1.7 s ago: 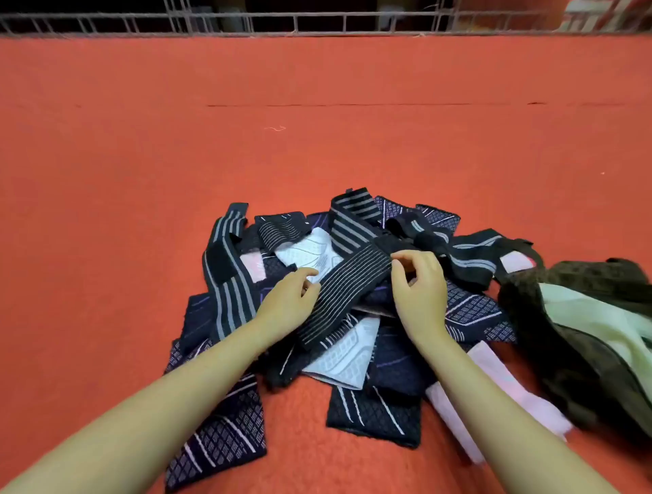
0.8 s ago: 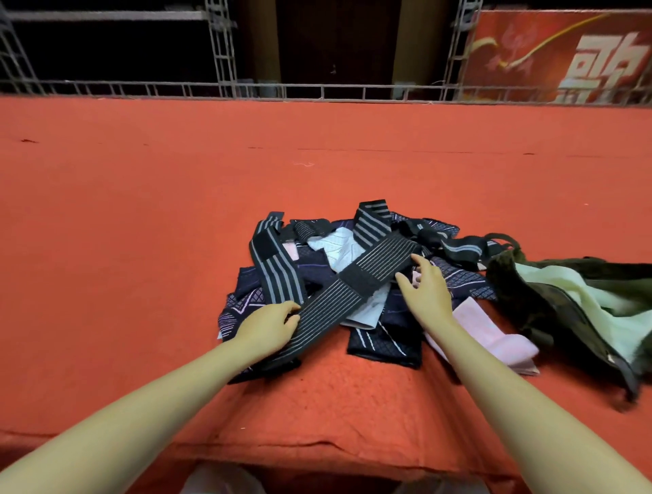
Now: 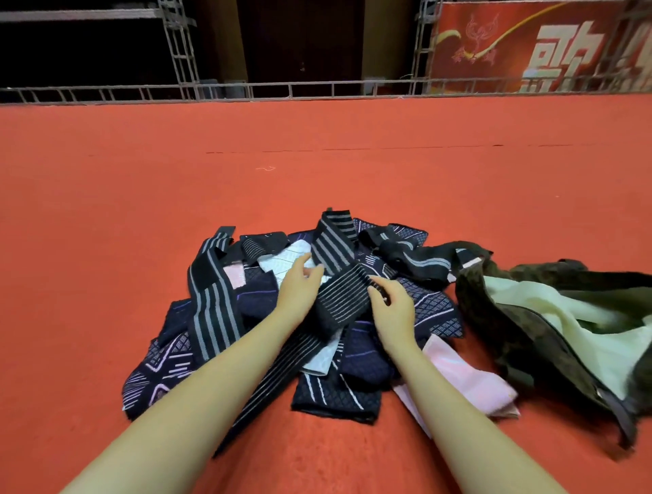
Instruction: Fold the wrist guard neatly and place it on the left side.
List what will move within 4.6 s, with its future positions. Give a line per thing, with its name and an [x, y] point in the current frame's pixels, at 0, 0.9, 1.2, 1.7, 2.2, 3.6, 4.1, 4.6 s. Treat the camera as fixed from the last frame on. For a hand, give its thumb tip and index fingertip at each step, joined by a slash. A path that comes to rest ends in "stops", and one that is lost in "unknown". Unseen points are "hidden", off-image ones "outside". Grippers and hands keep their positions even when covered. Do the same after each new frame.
black wrist guard with thin pinstripes: [331, 311] [337, 303] [335, 306] [335, 315] [325, 348] outside [308, 475] [219, 487]
left hand: [320, 264]/[312, 252] [328, 269]/[324, 256] [328, 270]/[324, 256] [328, 269]/[323, 256] [318, 321]/[321, 317] [258, 466]/[263, 437] [244, 448]/[251, 431] [304, 469]/[317, 450]
right hand: [371, 288]/[366, 278] [356, 272]/[348, 267] [355, 279]/[350, 273] [364, 287]/[362, 287] [387, 314]/[382, 311] [413, 484]/[429, 478] [438, 430]/[443, 442] [361, 455]/[360, 441]

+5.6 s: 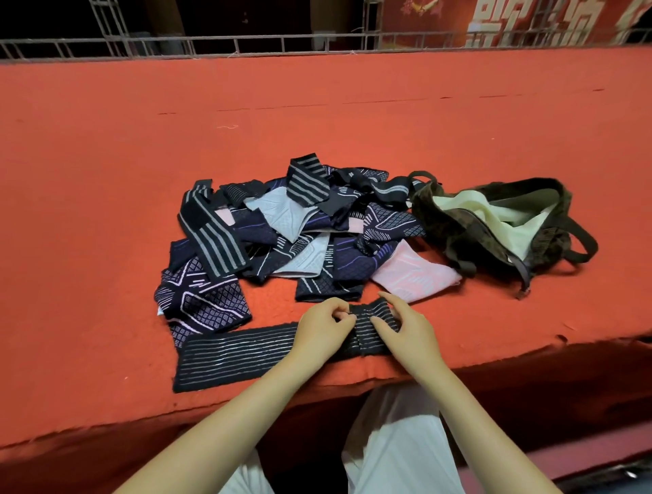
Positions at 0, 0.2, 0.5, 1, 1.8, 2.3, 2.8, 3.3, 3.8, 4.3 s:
black wrist guard with thin pinstripes: [280, 348] [280, 346] [329, 290] [315, 304] [313, 303] [315, 291] [295, 310] [295, 310] [285, 286] [281, 290]
left hand: [351, 318]/[351, 317] [350, 311]/[349, 305] [340, 267]/[329, 271] [317, 268]/[319, 280] [318, 289]/[318, 257] [303, 286]/[300, 273] [286, 283]/[295, 277] [295, 287]/[294, 281] [277, 273]/[279, 263] [266, 263]/[274, 256]
right hand: [373, 320]/[378, 295] [373, 310]/[370, 300] [358, 255]/[357, 249] [343, 275]/[340, 270] [333, 284]/[331, 281] [362, 259]/[366, 260] [317, 290]/[318, 283] [323, 287]/[317, 273] [303, 259]/[306, 257] [305, 279]/[285, 266]

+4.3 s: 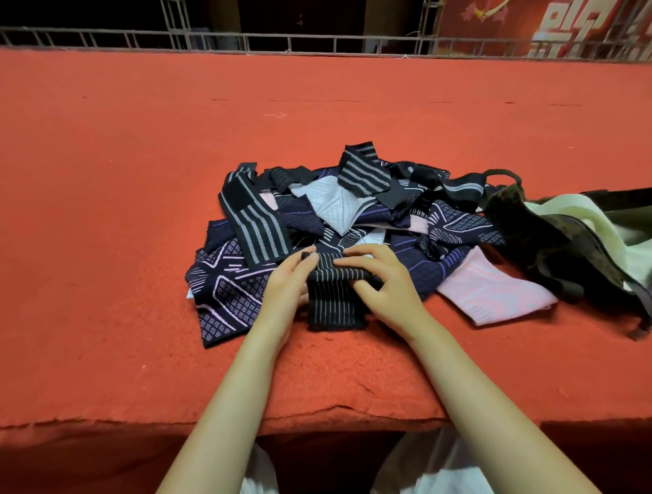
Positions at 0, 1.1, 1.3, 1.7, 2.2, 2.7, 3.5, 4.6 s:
black wrist guard with thin pinstripes: [334, 288] [340, 259] [332, 258] [325, 259] [300, 248] [152, 258] [134, 262] [134, 262]
black wrist guard with wide grey stripes: [253, 217] [253, 217] [253, 217] [253, 217] [253, 217] [248, 214] [352, 209] [338, 245]
left hand: [314, 254]/[323, 248] [316, 261]/[322, 265] [308, 256]/[320, 261] [323, 261]/[334, 254] [300, 249]/[307, 240] [154, 254]/[150, 249] [301, 220]/[298, 202] [360, 221]/[368, 224]
right hand: [358, 279]/[335, 261] [359, 266]/[362, 257] [347, 272]/[339, 257] [351, 270]/[339, 262] [327, 258]/[327, 263] [256, 243]/[270, 236] [426, 216]/[417, 212] [460, 279]/[447, 269]

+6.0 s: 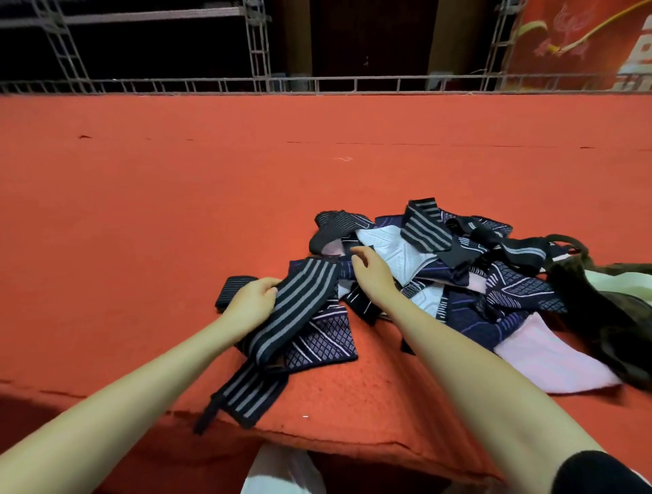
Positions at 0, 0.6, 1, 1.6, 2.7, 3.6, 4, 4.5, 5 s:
black wrist guard with wide grey stripes: [285, 314] [295, 324] [295, 331] [294, 329] [367, 332] [429, 359] [364, 367] [359, 366] [357, 369]
black pinstriped wrist guard with fastening tab: [336, 228] [304, 244] [309, 245] [321, 242] [358, 236] stops
left hand: [272, 285]/[284, 281] [286, 287]/[288, 280] [292, 296]/[299, 291] [290, 296]/[291, 291] [373, 309]/[375, 297] [429, 342]/[437, 331] [421, 333]/[437, 341] [435, 354]/[441, 342] [423, 336]/[424, 347]
right hand: [355, 256]/[350, 250] [313, 261]/[319, 257] [325, 256]/[328, 265] [369, 253]/[367, 252] [449, 291]/[432, 276] [574, 350]/[574, 344] [466, 338]/[455, 344] [466, 349]/[483, 327] [479, 351]/[453, 344]

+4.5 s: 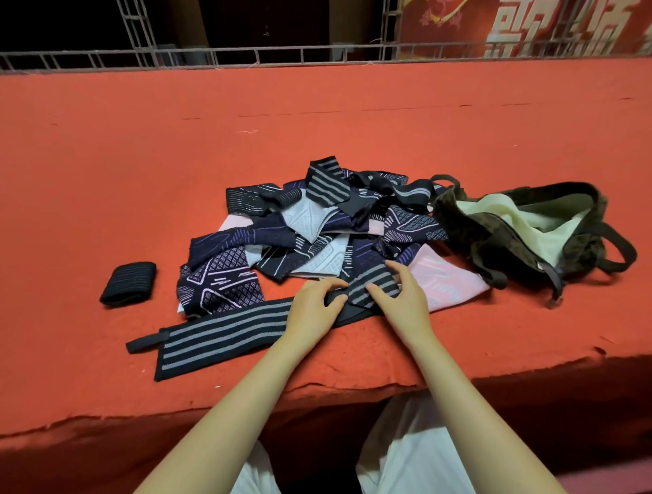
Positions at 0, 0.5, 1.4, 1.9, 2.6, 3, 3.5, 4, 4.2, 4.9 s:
black wrist guard with wide grey stripes: [267, 324] [263, 322] [251, 327] [287, 313] [315, 300] [318, 287] [332, 276] [331, 273] [323, 272] [336, 276]
left hand: [343, 297]/[348, 286] [326, 282]/[331, 293] [301, 287]/[313, 273] [353, 278]/[353, 267] [302, 277]/[312, 267] [298, 275]/[305, 253] [319, 273]/[309, 253] [310, 275]/[313, 260] [312, 273]/[318, 263] [323, 276]/[326, 260]
right hand: [368, 286]/[382, 264] [374, 283]/[352, 282] [321, 295]/[327, 308] [367, 267]/[376, 266] [330, 292]/[332, 275] [320, 274]/[323, 284] [340, 270]/[343, 267] [355, 260]/[333, 262] [329, 278]/[326, 264] [335, 278]/[333, 263]

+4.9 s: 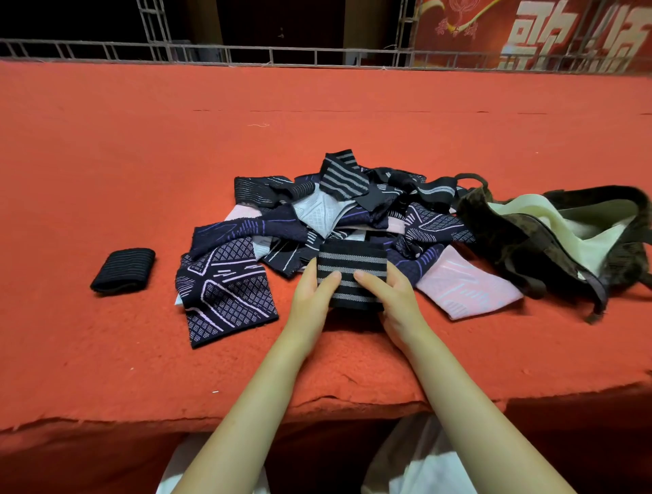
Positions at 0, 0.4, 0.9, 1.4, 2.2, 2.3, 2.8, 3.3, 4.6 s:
black wrist guard with wide grey stripes: [351, 275] [353, 275] [335, 275] [176, 237] [117, 258] [109, 262] stops
black pinstriped wrist guard with fastening tab: [268, 190] [268, 190] [268, 190] [268, 190] [268, 190] [268, 190] [268, 190] [272, 190] [354, 263]
left hand: [340, 272]/[344, 256] [343, 277]/[336, 257] [314, 273]/[308, 248] [136, 232]/[135, 211] [129, 247]/[133, 238] [155, 234]/[165, 225] [208, 238]/[211, 241] [208, 241]/[209, 239] [309, 250]/[301, 234]
right hand: [354, 275]/[351, 259] [354, 278]/[354, 258] [341, 274]/[336, 254] [178, 236]/[180, 237] [210, 279]/[204, 276] [235, 272]/[225, 269] [298, 194]/[299, 192] [295, 190]/[299, 180] [373, 290]/[390, 260]

